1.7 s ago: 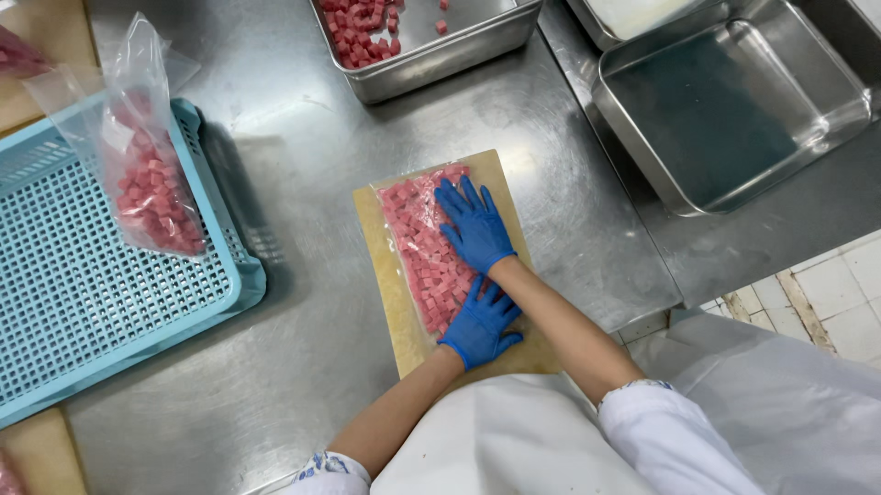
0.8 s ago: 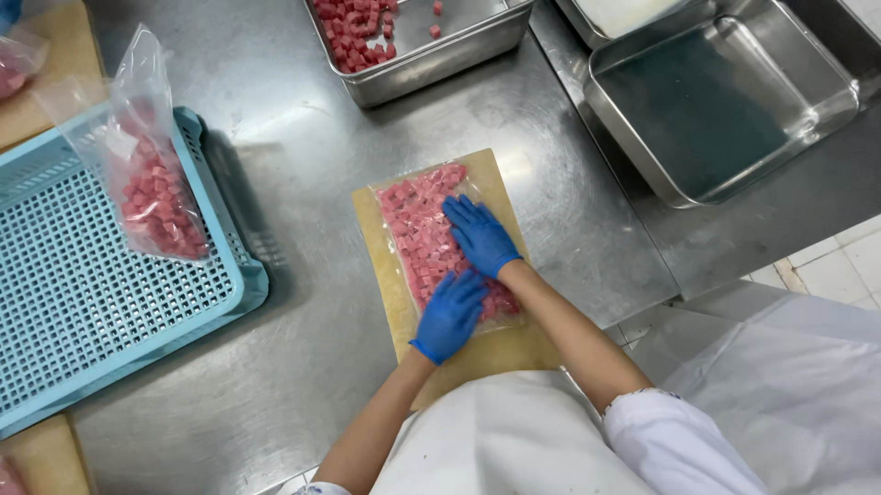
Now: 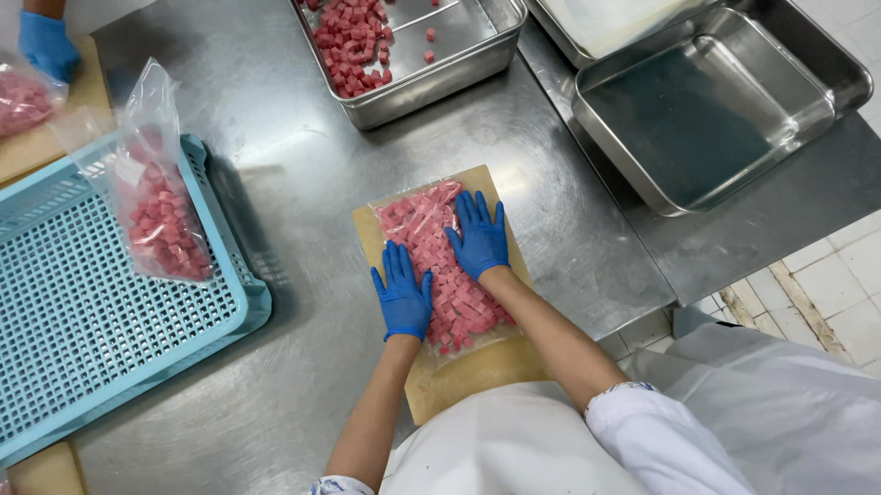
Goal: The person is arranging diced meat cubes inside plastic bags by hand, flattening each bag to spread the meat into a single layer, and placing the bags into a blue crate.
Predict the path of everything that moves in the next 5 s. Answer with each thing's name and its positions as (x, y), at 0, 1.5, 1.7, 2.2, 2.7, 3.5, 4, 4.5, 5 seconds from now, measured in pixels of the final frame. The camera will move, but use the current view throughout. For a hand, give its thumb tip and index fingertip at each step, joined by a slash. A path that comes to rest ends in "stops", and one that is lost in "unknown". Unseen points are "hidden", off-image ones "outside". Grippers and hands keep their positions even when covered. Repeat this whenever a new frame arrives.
left hand: (429, 272)/(403, 245) (461, 199)/(457, 186) (461, 200)/(456, 192) (466, 226)/(448, 199) (483, 321)/(472, 282) (489, 328)/(502, 296) (510, 327)/(506, 279) stops
right hand: (446, 228)/(456, 198) (466, 188)/(466, 178) (466, 190)/(466, 181) (482, 219)/(482, 201) (509, 308)/(505, 286) (505, 325)/(506, 318) (522, 271)/(519, 264) (473, 231)/(482, 227) (465, 218)/(474, 215)

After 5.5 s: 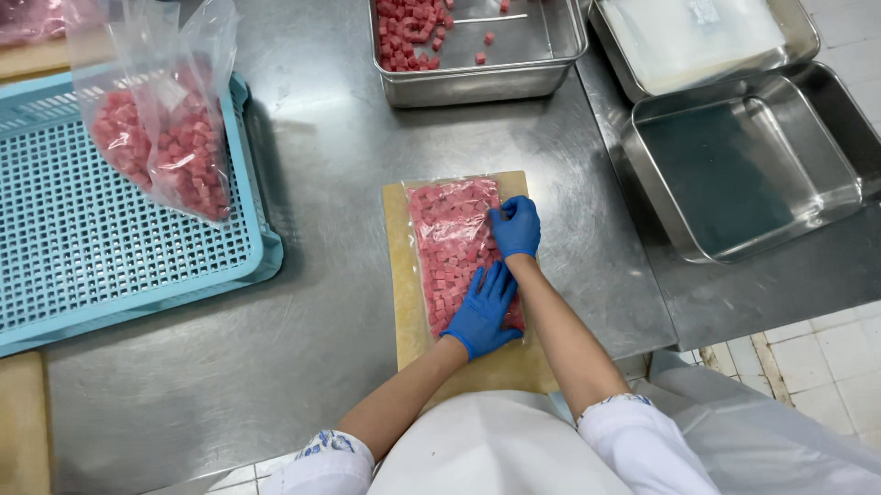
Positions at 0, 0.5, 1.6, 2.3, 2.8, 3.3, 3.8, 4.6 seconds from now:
left hand: (520, 335)/(520, 279) (518, 332)/(516, 280) (498, 323)/(505, 286) (510, 335)/(518, 278) (512, 312)/(516, 278) (493, 289)/(480, 253) (496, 285)/(487, 248) (453, 341)/(453, 300)
right hand: (494, 210)/(504, 209) (493, 209)/(505, 207) (516, 316)/(524, 309) (524, 322)/(530, 307) (518, 311)/(522, 304) (525, 316)/(523, 307) (524, 312)/(523, 305) (462, 332)/(462, 325)

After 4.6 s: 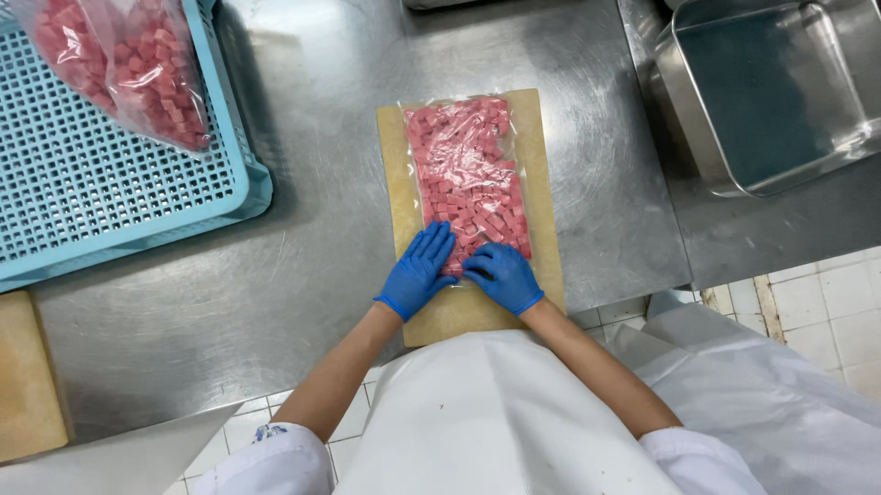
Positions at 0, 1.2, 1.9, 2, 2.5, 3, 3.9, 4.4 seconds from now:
left hand: (455, 280)/(456, 237) (450, 208)/(436, 174) (493, 272)/(489, 218) (492, 263)/(491, 217) (488, 280)/(490, 218) (514, 266)/(519, 226) (502, 266)/(520, 228) (499, 195)/(496, 165)
right hand: (465, 271)/(465, 264) (501, 256)/(498, 253) (501, 256)/(493, 251) (499, 252)/(492, 248) (524, 264)/(531, 249) (520, 260)/(517, 250) (533, 259)/(535, 245) (509, 185)/(501, 162)

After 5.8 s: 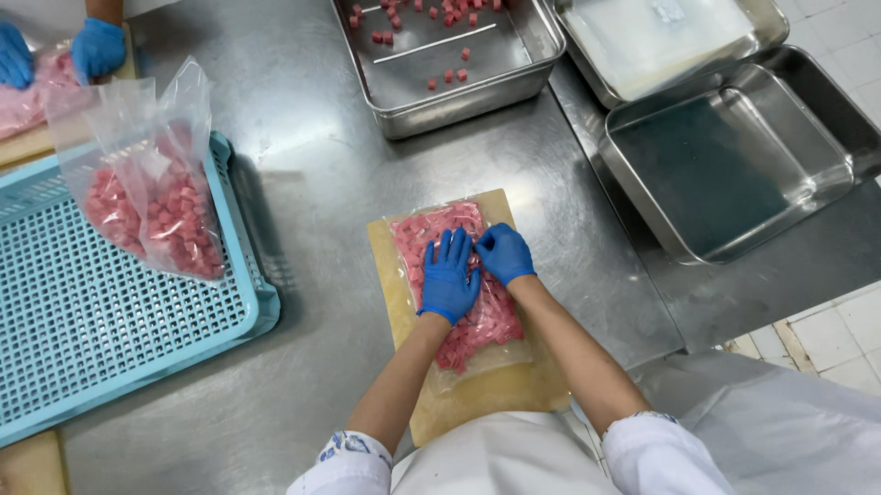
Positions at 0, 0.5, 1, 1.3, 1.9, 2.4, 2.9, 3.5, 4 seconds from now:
left hand: (477, 273)/(470, 238) (478, 270)/(471, 237) (478, 269)/(472, 235) (480, 279)/(471, 245) (507, 339)/(506, 305) (503, 334)/(502, 298) (491, 307)/(474, 272) (490, 310)/(474, 275) (470, 286)/(469, 260)
right hand: (478, 246)/(481, 241) (479, 242)/(483, 238) (482, 247)/(485, 243) (499, 256)/(502, 247) (513, 333)/(523, 325) (515, 331)/(519, 326) (495, 281)/(500, 267) (492, 273)/(503, 259) (475, 253)/(492, 242)

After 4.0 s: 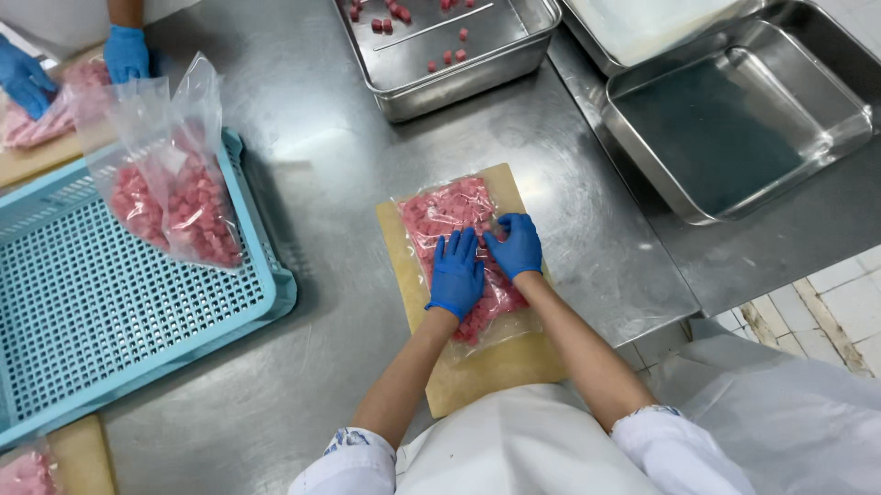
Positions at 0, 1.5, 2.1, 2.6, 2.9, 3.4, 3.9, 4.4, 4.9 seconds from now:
left hand: (479, 266)/(477, 240) (490, 257)/(488, 229) (490, 264)/(486, 232) (511, 331)/(511, 282) (503, 310)/(513, 281) (515, 315)/(513, 272) (513, 325)/(513, 274) (518, 310)/(514, 274) (516, 311)/(515, 273)
right hand: (483, 234)/(500, 222) (497, 230)/(499, 226) (507, 235)/(504, 226) (527, 317)/(524, 295) (524, 307)/(531, 292) (533, 311)/(532, 296) (528, 311)/(538, 286) (521, 302)/(521, 296) (527, 303)/(528, 292)

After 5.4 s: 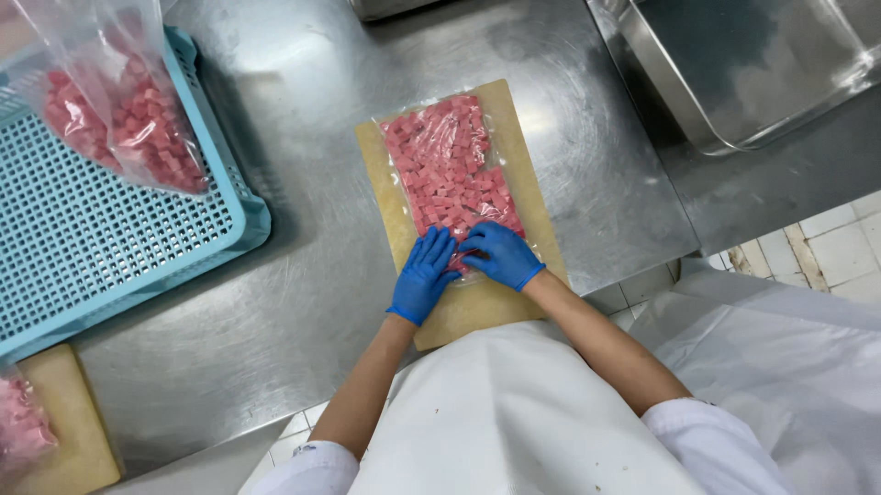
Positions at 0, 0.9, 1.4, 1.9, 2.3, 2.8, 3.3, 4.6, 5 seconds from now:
left hand: (459, 273)/(457, 240) (452, 284)/(435, 289) (425, 217)/(411, 185) (437, 219)/(418, 186) (441, 192)/(414, 164) (449, 194)/(427, 156) (491, 201)/(488, 167) (482, 222)/(479, 187) (506, 248)/(502, 213)
right hand: (462, 257)/(462, 248) (442, 270)/(434, 254) (416, 197)/(402, 167) (416, 179)/(405, 149) (443, 159)/(445, 121) (498, 182)/(510, 173) (500, 186)/(507, 177) (509, 182)/(513, 172) (514, 237)/(525, 227)

